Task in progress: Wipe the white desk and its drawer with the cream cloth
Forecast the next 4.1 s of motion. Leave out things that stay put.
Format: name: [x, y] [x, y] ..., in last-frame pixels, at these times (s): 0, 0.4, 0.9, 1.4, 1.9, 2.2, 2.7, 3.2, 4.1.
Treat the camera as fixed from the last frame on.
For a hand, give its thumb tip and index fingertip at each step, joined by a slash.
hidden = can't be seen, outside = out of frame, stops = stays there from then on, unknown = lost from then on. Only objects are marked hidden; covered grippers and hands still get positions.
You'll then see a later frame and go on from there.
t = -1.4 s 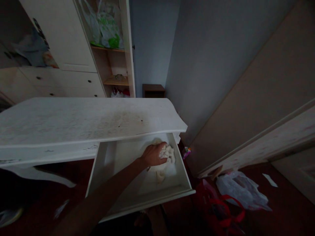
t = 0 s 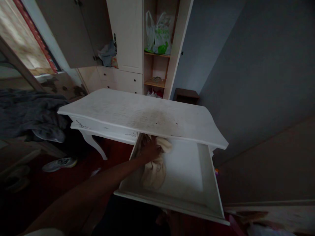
cream cloth: [154, 164] [168, 164] [186, 165] [183, 189] [179, 189] [152, 181] [146, 169] [152, 142] [149, 175]
white desk drawer: [173, 177] [174, 175] [167, 170] [171, 167] [170, 168] [172, 170] [173, 172] [172, 175] [174, 177]
left hand: [160, 149]/[153, 136] [175, 150]/[168, 137] [197, 162]/[201, 150] [201, 199]/[207, 199] [194, 199]/[199, 200] [163, 190]/[170, 185] [148, 171]/[154, 170] [156, 143]/[160, 139] [147, 184]/[153, 167]
right hand: [158, 208]/[157, 203] [159, 204]/[157, 199] [161, 199]/[156, 202] [168, 202]/[161, 209] [167, 204]/[161, 212] [167, 204]/[161, 212] [168, 202]/[159, 217] [161, 200]/[160, 196] [161, 202]/[159, 197]

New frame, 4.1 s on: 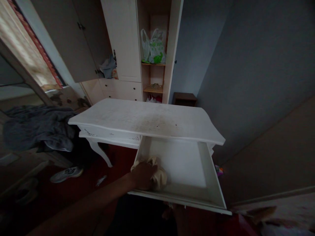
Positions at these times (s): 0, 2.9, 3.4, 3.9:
cream cloth: [154, 174] hidden [185, 163] [197, 171]
white desk drawer: [177, 174] [175, 171] [170, 171] [170, 171]

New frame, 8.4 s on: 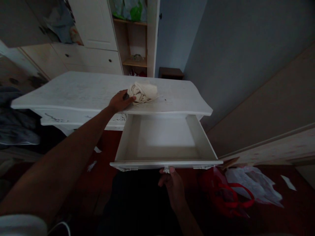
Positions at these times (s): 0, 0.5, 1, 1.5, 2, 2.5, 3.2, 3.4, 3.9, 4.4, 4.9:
cream cloth: hidden [143, 93] [143, 93] [142, 92] [143, 93] [143, 93] [145, 98] [146, 98] [150, 102] [145, 128] [139, 125]
white desk drawer: [165, 142] [165, 139] [165, 126] [162, 120] stops
right hand: [170, 168]/[161, 172] [170, 160]/[162, 165] [168, 132]/[161, 138] [164, 117]/[158, 123] [165, 117]/[158, 122] [146, 99]/[149, 100] [131, 103]/[132, 96] [134, 100]/[134, 98] [138, 105]/[134, 103] [140, 135]/[134, 133] [127, 128]/[122, 126]

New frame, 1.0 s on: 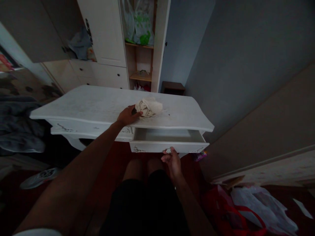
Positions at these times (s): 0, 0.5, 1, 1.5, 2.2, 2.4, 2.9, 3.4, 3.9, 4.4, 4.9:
cream cloth: [149, 108] [149, 108] [150, 108] [152, 110] [152, 113] [153, 113] [156, 117] [151, 141] [144, 137] [169, 142] [190, 141]
white desk drawer: [169, 140] [166, 134] stops
right hand: [172, 147]/[165, 152] [168, 131]/[161, 137] [168, 130]/[161, 135] [154, 116]/[155, 115] [138, 117]/[138, 110] [141, 113]/[140, 112] [144, 119]/[141, 117] [145, 148]/[139, 146] [132, 140]/[127, 138] [160, 146]/[155, 142] [188, 139]/[186, 132]

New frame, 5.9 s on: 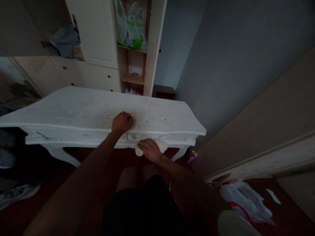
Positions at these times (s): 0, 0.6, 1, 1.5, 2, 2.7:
cream cloth: [151, 147] [190, 148] [198, 106] [166, 117] [170, 117] [170, 117]
left hand: [132, 118]/[132, 119] [132, 118]/[132, 119] [132, 118]/[132, 119] [131, 118]/[132, 119] [131, 118]/[132, 119] [125, 115]/[126, 114]
right hand: [142, 149]/[138, 146] [186, 146]/[181, 142] [209, 107]/[210, 97] [166, 117]/[165, 110] [195, 114]/[195, 116] [202, 112]/[202, 117]

